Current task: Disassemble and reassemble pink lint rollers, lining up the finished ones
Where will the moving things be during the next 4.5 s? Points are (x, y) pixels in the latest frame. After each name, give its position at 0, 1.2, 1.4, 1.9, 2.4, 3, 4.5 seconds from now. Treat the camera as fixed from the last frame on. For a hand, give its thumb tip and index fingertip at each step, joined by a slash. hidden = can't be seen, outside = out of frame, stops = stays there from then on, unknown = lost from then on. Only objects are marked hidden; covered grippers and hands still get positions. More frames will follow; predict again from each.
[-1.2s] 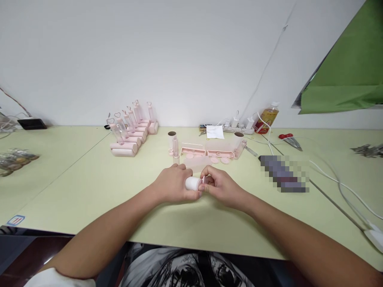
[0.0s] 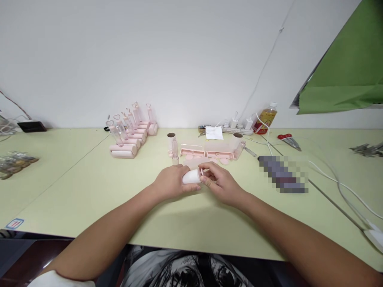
white adhesive roll: (191, 177) (196, 180) (196, 180) (196, 180) (198, 182) (202, 193) (197, 191)
pink roller housing: (191, 187) (200, 191) (200, 191) (200, 190) (204, 192) (204, 204) (196, 200)
pink round end cap: (202, 173) (206, 176) (206, 176) (206, 176) (207, 178) (216, 196) hidden
clear handle tube: (175, 152) (175, 152) (175, 152) (175, 152) (175, 152) (175, 152) (194, 171)
left hand: (201, 188)/(188, 179) (205, 190)/(192, 182) (205, 189)/(192, 182) (206, 188)/(192, 182) (207, 193)/(195, 184) (204, 201)/(198, 193) (184, 174)/(183, 170)
right hand: (201, 178)/(198, 170) (198, 184)/(208, 183) (198, 184)/(208, 183) (198, 183)/(205, 183) (206, 172)/(202, 170) (207, 167)/(205, 170) (200, 181)/(199, 167)

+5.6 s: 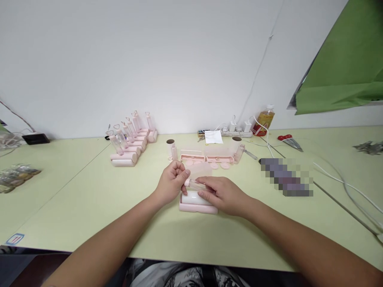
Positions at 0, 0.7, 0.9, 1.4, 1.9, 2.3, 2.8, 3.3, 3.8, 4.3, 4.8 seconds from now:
clear handle tube: (197, 183) (198, 190) (198, 191) (200, 188) (204, 182) (205, 185) (205, 187) (204, 190) (203, 197) stops
pink heart-loop handle cap: (186, 182) (189, 188) (189, 188) (189, 183) (187, 179) (188, 182) (187, 183) (190, 187) (191, 194) (191, 191) (191, 189)
left hand: (192, 171)/(184, 173) (192, 174)/(188, 176) (191, 174)/(191, 174) (189, 184)/(193, 184) (195, 179)/(187, 186) (195, 180)/(185, 193) (195, 183)/(185, 193) (198, 189)/(187, 196) (199, 196)/(188, 202) (199, 194)/(187, 201) (199, 191)/(187, 199)
right hand: (200, 192)/(195, 184) (198, 197)/(192, 186) (198, 197)/(192, 186) (199, 194)/(195, 184) (204, 188)/(200, 181) (203, 191)/(199, 183) (202, 192)/(198, 183) (202, 196)/(199, 191) (200, 203)/(203, 202) stops

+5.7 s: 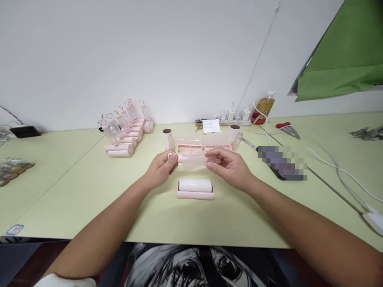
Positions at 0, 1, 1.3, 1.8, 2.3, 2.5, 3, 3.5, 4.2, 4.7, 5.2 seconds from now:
white adhesive roll: (195, 185) (196, 180) (213, 160) (213, 164) (211, 167) (209, 168) (191, 138) (198, 150) (201, 156) stops
pink roller housing: (195, 195) (194, 188) (205, 163) (204, 167) (203, 171) (201, 171) (183, 147) (187, 156) (193, 160) stops
clear handle tube: (193, 159) (186, 158) (187, 160) (191, 169) (191, 173) (191, 172) (177, 153) (181, 160) (183, 163) stops
translucent pink roller cover: (194, 165) (194, 165) (194, 165) (194, 165) (194, 165) (194, 165) (192, 164) (205, 168) (213, 149) (208, 151) (206, 154)
left hand: (177, 154)/(175, 168) (186, 167)/(186, 161) (186, 168)/(187, 168) (191, 176)/(194, 166) (193, 178)/(195, 168) (192, 178)/(195, 168) (180, 158)/(180, 152) (183, 167)/(185, 157) (185, 168)/(185, 160) stops
right hand: (207, 164)/(204, 158) (197, 192)/(191, 174) (205, 161)/(204, 158) (205, 164)/(205, 159) (202, 166)/(202, 160) (202, 164)/(201, 160) (201, 166)/(196, 157) (202, 170)/(196, 158) (213, 154)/(214, 141) (210, 156)/(210, 144) (207, 157)/(207, 146)

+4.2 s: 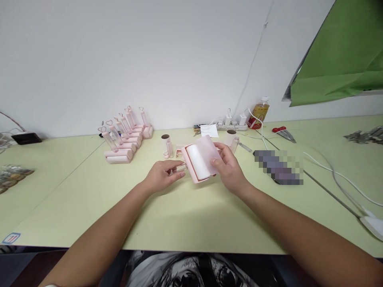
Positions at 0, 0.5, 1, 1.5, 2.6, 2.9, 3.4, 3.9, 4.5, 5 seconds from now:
pink roller housing: (190, 165) (190, 164) (190, 165) (191, 166) (204, 157) (206, 154) (185, 124) stops
clear handle tube: (181, 168) (180, 167) (181, 168) (182, 168) (188, 154) (192, 138) (183, 114) stops
pink heart-loop handle cap: hidden hidden hidden hidden (172, 154) (175, 129) hidden hidden (184, 104) (184, 104)
translucent pink roller cover: (210, 154) (206, 156) (203, 159) (203, 159) (212, 155) (207, 160) (184, 128) stops
left hand: (183, 173)/(184, 165) (184, 172)/(183, 164) (184, 173)/(184, 165) (185, 174)/(185, 166) (176, 161)/(175, 154) (180, 135)/(179, 131) (181, 108)/(180, 107) (184, 109)/(181, 108) (184, 108)/(179, 106) (169, 137)/(170, 138)
right hand: (210, 159)/(211, 146) (207, 161)/(207, 149) (205, 162)/(205, 151) (208, 160)/(204, 146) (211, 155)/(205, 150) (219, 148)/(200, 153) (205, 159)/(197, 159) (202, 162)/(194, 163) (200, 164)/(192, 166) (194, 169)/(188, 173)

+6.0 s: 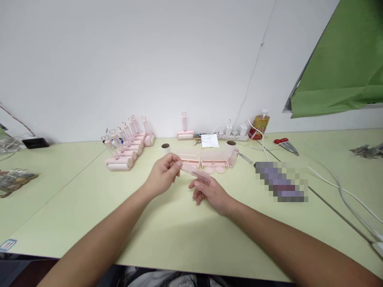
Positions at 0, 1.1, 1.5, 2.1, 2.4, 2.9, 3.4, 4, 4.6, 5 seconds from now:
clear handle tube: (196, 173) (196, 181) (197, 188) (199, 194) (199, 193) (198, 195) (198, 188) (198, 193) (200, 195) (201, 197)
pink heart-loop handle cap: (179, 163) (185, 176) (185, 186) (187, 191) (187, 190) (188, 193) (184, 184) (190, 190) (192, 193) (193, 193)
left hand: (183, 164)/(181, 168) (187, 174)/(181, 176) (190, 186)/(182, 189) (192, 191)/(184, 194) (192, 191)/(183, 195) (193, 196)/(183, 200) (191, 184)/(181, 197) (195, 189)/(184, 201) (198, 192)/(188, 203) (198, 193)/(189, 201)
right hand: (194, 181)/(191, 173) (195, 185)/(193, 181) (194, 192)/(193, 193) (197, 199)/(201, 199) (197, 197)/(200, 197) (195, 199)/(198, 198) (193, 193)/(195, 188) (194, 195)/(198, 193) (195, 197)/(201, 198) (196, 201)/(202, 202)

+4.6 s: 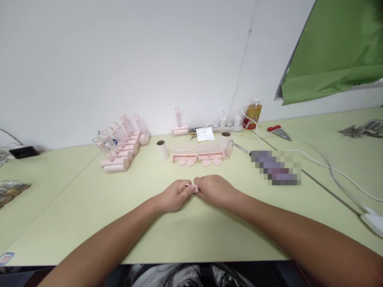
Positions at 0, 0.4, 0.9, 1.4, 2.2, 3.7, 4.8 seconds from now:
clear handle tube: (199, 189) (200, 190) (192, 180) (194, 181) (196, 180) hidden hidden
pink heart-loop handle cap: (191, 187) (191, 187) (180, 178) (179, 180) hidden hidden hidden
pink round end cap: (182, 162) (182, 162) (182, 162) (182, 162) (200, 163) (195, 172) (193, 167)
white adhesive roll: (163, 150) (163, 150) (163, 150) (163, 150) (163, 150) (183, 178) (185, 184)
left hand: (196, 186)/(188, 197) (197, 187)/(188, 196) (182, 178)/(176, 185) (181, 165)/(181, 168) (203, 164)/(199, 171) (189, 185)/(193, 171) (191, 179)/(191, 160)
right hand: (195, 191)/(200, 191) (195, 195)/(201, 195) (201, 182)/(200, 181) (199, 184)/(197, 181) (197, 171)/(195, 156) (194, 180)/(190, 176) (199, 173)/(189, 162)

